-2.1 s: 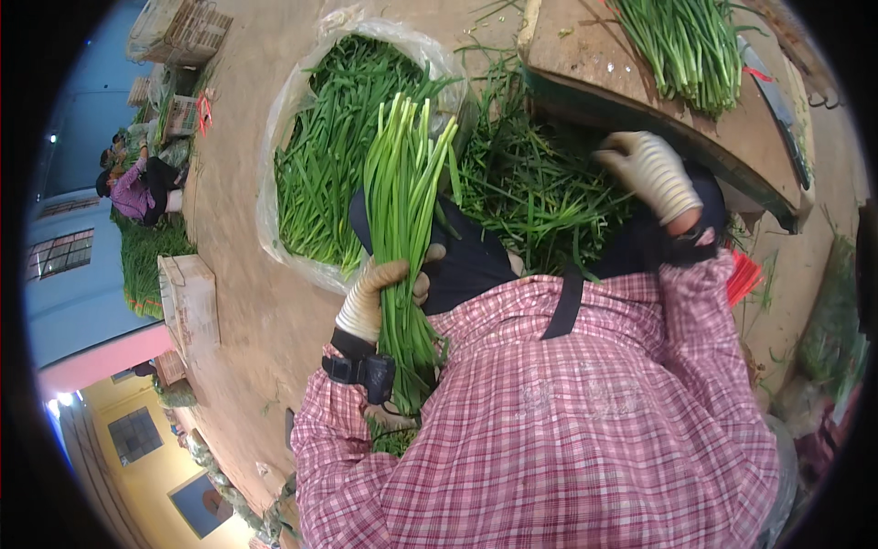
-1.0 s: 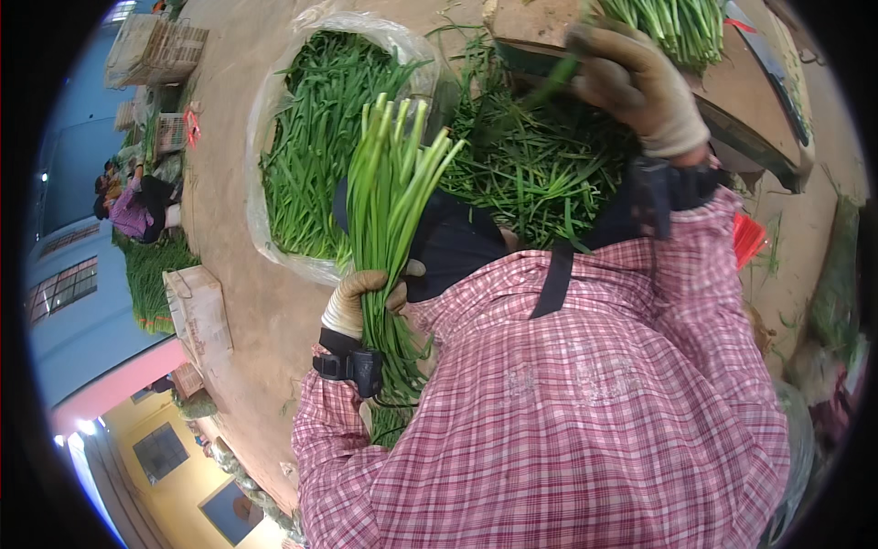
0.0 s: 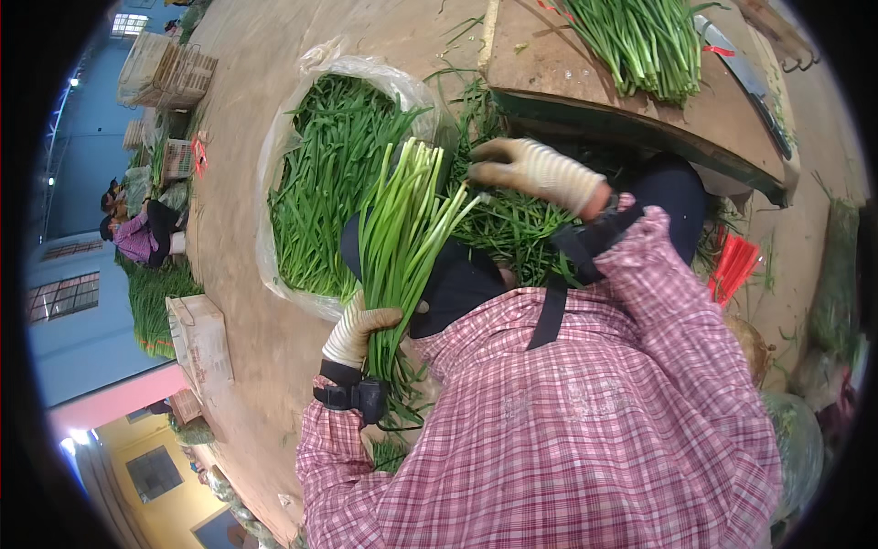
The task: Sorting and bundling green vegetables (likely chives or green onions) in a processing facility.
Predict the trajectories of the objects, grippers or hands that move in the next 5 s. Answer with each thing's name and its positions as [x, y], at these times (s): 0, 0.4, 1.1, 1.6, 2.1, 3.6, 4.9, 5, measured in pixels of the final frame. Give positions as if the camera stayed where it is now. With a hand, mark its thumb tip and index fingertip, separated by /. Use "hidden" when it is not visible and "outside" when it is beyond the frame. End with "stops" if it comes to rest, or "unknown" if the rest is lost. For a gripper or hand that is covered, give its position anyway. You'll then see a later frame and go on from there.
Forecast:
handful of green chives: [399, 261] [370, 212] [184, 51] [368, 160] [394, 170] [398, 36] [343, 151] [344, 154]
left hand: [400, 313]/[409, 283] [374, 279]/[386, 244] [162, 102]/[136, 79] [362, 208]/[424, 174] [429, 196]/[449, 172] [495, 135]/[471, 97] [370, 135]/[363, 107] [369, 139]/[365, 112]
right hand: [480, 169]/[479, 154] [447, 156]/[413, 140] unknown

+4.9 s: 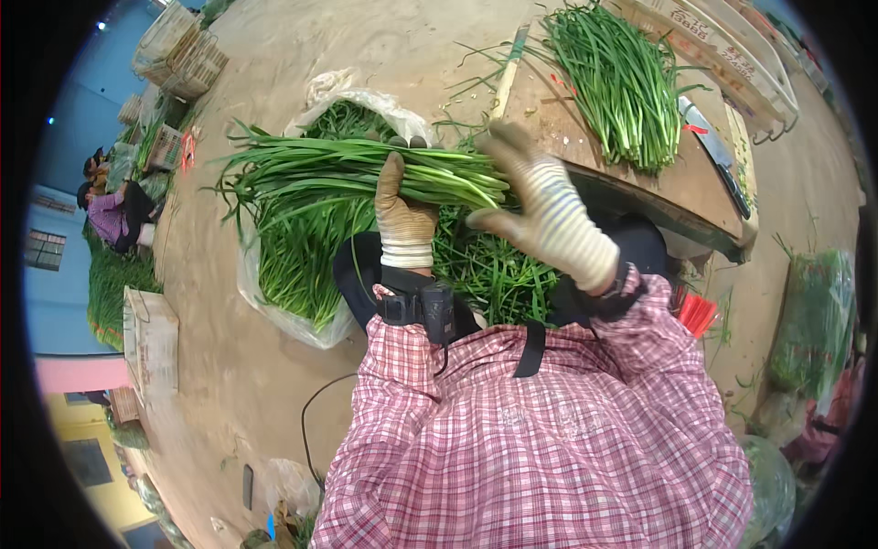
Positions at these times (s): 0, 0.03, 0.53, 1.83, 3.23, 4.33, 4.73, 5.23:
handful of green chives: [364, 170] [363, 174] [356, 188] [356, 197] [343, 201] [337, 190] [347, 185] [354, 183]
left hand: [394, 161]/[389, 135] [391, 164]/[389, 141] [413, 192]/[417, 174] [414, 205]/[418, 185] [382, 192]/[394, 179] [393, 205]/[407, 175] [402, 204]/[409, 172] [411, 219]/[425, 203]
right hand: [480, 203]/[489, 138] [475, 207]/[476, 155] [456, 194]/[465, 184] [446, 176]/[450, 164] [443, 225]/[447, 150] [427, 248]/[447, 188] [426, 256]/[455, 216] [398, 189]/[397, 176]

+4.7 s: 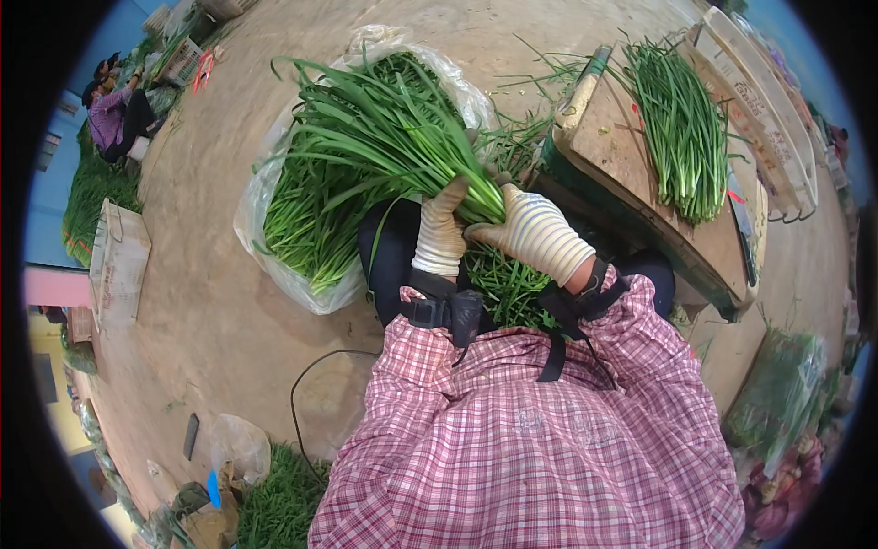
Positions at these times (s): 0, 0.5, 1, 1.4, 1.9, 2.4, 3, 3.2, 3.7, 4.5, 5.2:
handful of green chives: [402, 141] [410, 141] [419, 150] [428, 151] [436, 147] [416, 149] [422, 164] [412, 165] [369, 153] [457, 159] [504, 142]
left hand: [467, 181]/[472, 149] [465, 198]/[481, 185] [463, 192]/[471, 174] [471, 193]/[476, 178] [485, 197]/[488, 181] [469, 186]/[477, 180] [471, 189]/[470, 180] [450, 179]/[456, 176] [454, 164]/[424, 155] [482, 211]/[510, 202] [555, 159]/[558, 147]
right hand: [470, 241]/[502, 207] [463, 163]/[462, 149] [488, 149]/[490, 145] [504, 139]/[499, 139] [558, 67]/[551, 62] [492, 258]/[515, 199] [516, 195]/[520, 190] [554, 185]/[554, 182] [480, 203]/[483, 161] [520, 254]/[520, 264] [674, 208]/[639, 174]

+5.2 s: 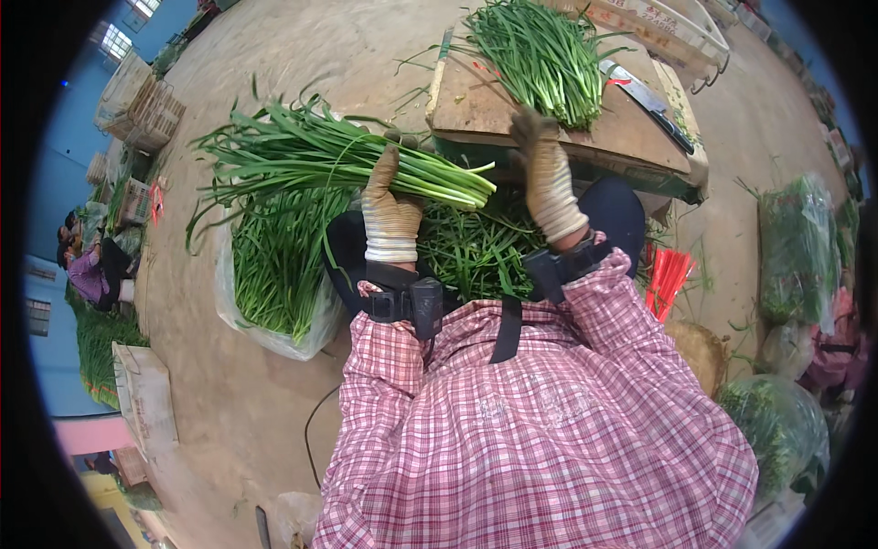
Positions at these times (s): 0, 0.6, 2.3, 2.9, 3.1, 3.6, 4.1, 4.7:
handful of green chives: [350, 159] [346, 155] [544, 47] hidden hidden hidden hidden hidden
left hand: [396, 148]/[400, 137] [384, 153]/[388, 141] [558, 53]/[565, 47] [566, 74]/[573, 73] [566, 77]/[574, 76] [562, 80]/[574, 78] [554, 81]/[563, 80] [555, 80]/[570, 75]
right hand: [538, 124]/[503, 116] [482, 153]/[485, 150] [551, 99]/[551, 106] [537, 160]/[539, 165] [560, 145]/[559, 157] [606, 119]/[597, 112] [585, 138]/[585, 122] [619, 110]/[617, 112]

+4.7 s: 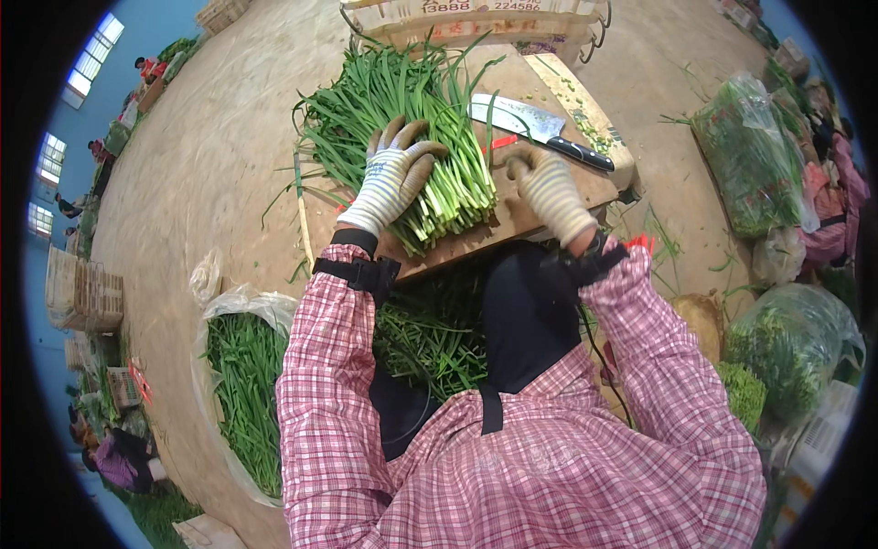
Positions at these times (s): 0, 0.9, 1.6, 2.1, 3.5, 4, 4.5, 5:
large bundle of green chives: [405, 135] [405, 135] [382, 127] [379, 144] [367, 153] [363, 158] [358, 164] [354, 165]
red twist tie: [503, 141] [490, 137] [404, 152] [449, 136] [443, 162] [440, 152] [438, 154] [436, 178]
left hand: [429, 164]/[443, 147] [353, 202]/[353, 197] [422, 156]/[422, 148] [460, 135]/[459, 138] [443, 125]/[440, 124] [439, 130]/[436, 132] [436, 129]/[434, 129] [444, 147]/[447, 137]
right hand: [510, 160]/[509, 160] [505, 123]/[500, 122] [432, 100]/[431, 94] [453, 113]/[457, 111] [443, 141]/[452, 132] [452, 165]/[446, 158] [450, 175]/[445, 166] [447, 162]/[448, 159]

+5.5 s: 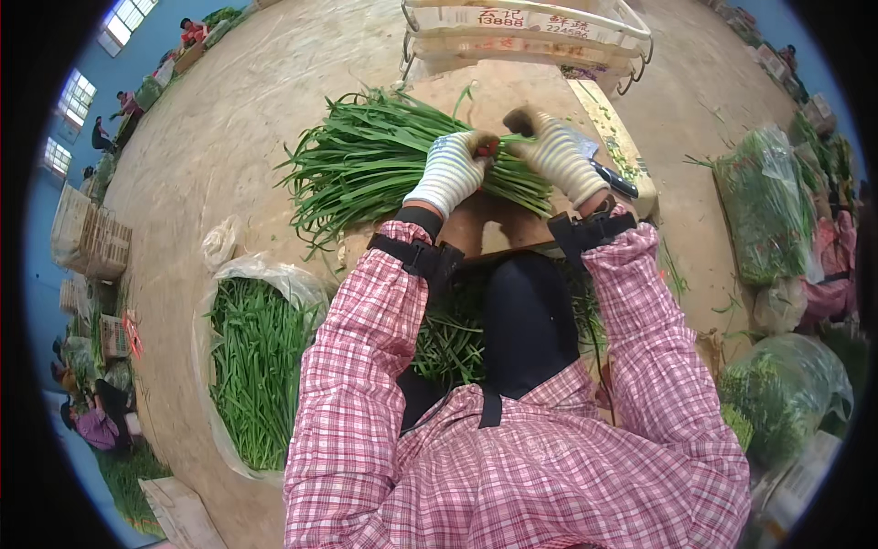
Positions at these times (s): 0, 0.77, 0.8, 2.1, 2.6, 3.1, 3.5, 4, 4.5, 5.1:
red twist tie: [488, 151] [479, 144] [480, 144] [484, 139] [478, 162] [483, 156] [478, 174] [483, 150] [485, 141] hidden
cleaver with black handle: [595, 162] [595, 162] [595, 162] [595, 162] [595, 162] [595, 162] [595, 162] [595, 162] [595, 162] [604, 144]
left hand: [482, 159]/[490, 140] [475, 154]/[472, 155] [477, 154]/[474, 153] [464, 161]/[488, 126] [470, 150]/[475, 125] [464, 166]/[475, 146] [476, 148]/[473, 141] [470, 159]/[472, 148] [478, 185]/[496, 134] [487, 199]/[490, 128]
right hand: [502, 138]/[504, 121] [483, 138]/[488, 136] [484, 135]/[490, 133] [468, 162]/[478, 163] [486, 160]/[492, 152] [499, 137]/[480, 129] [484, 160]/[489, 154] [489, 149]/[494, 145] [510, 180]/[501, 159] [602, 187]/[607, 151]

